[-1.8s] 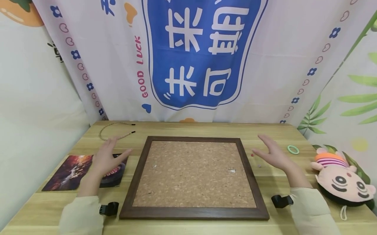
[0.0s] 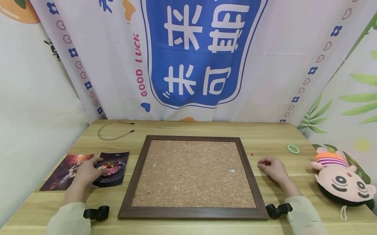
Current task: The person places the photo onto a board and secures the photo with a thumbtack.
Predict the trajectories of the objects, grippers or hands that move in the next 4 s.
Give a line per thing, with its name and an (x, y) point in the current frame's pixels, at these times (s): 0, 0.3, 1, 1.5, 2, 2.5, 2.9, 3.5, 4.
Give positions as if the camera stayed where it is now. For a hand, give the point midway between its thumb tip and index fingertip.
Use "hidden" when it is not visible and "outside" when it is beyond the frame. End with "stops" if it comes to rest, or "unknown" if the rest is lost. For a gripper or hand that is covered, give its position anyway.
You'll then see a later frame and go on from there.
steak dish photo: (111, 169) (111, 170) (113, 149) (149, 140) (180, 141) (206, 147) (219, 152) (225, 157) (227, 157)
white thumbtack: (259, 165) (258, 165) (261, 152) (253, 143) (232, 135) (223, 130) (227, 131) (227, 136) (226, 140)
left hand: (101, 165) (99, 165) (98, 144) (132, 136) (164, 137) (189, 143) (203, 146) (210, 152) (211, 152)
right hand: (253, 163) (254, 163) (255, 150) (247, 143) (226, 134) (217, 129) (221, 130) (222, 135) (221, 139)

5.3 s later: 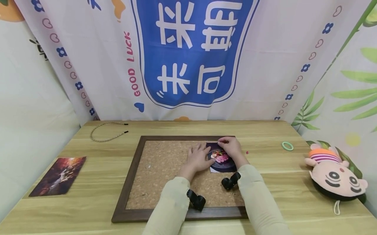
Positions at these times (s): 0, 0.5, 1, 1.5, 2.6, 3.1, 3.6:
right hand: (213, 142) (212, 142) (212, 142) (213, 143) (214, 134) (225, 123) (242, 130)

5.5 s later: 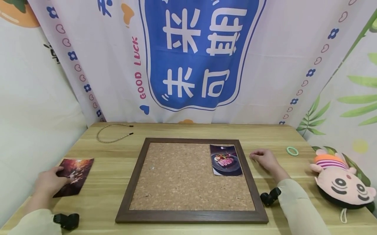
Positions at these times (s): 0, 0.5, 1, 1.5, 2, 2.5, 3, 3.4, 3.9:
autumn stream photo: (73, 177) (96, 168) (120, 159) (145, 150) (156, 156) (159, 158) stops
red thumbtack: (251, 156) (256, 150) (249, 143) (227, 135) (194, 135) (176, 139) (168, 142) (163, 142) (163, 143)
right hand: (246, 154) (251, 148) (244, 141) (222, 134) (189, 135) (171, 139) (163, 142) (157, 141) (158, 143)

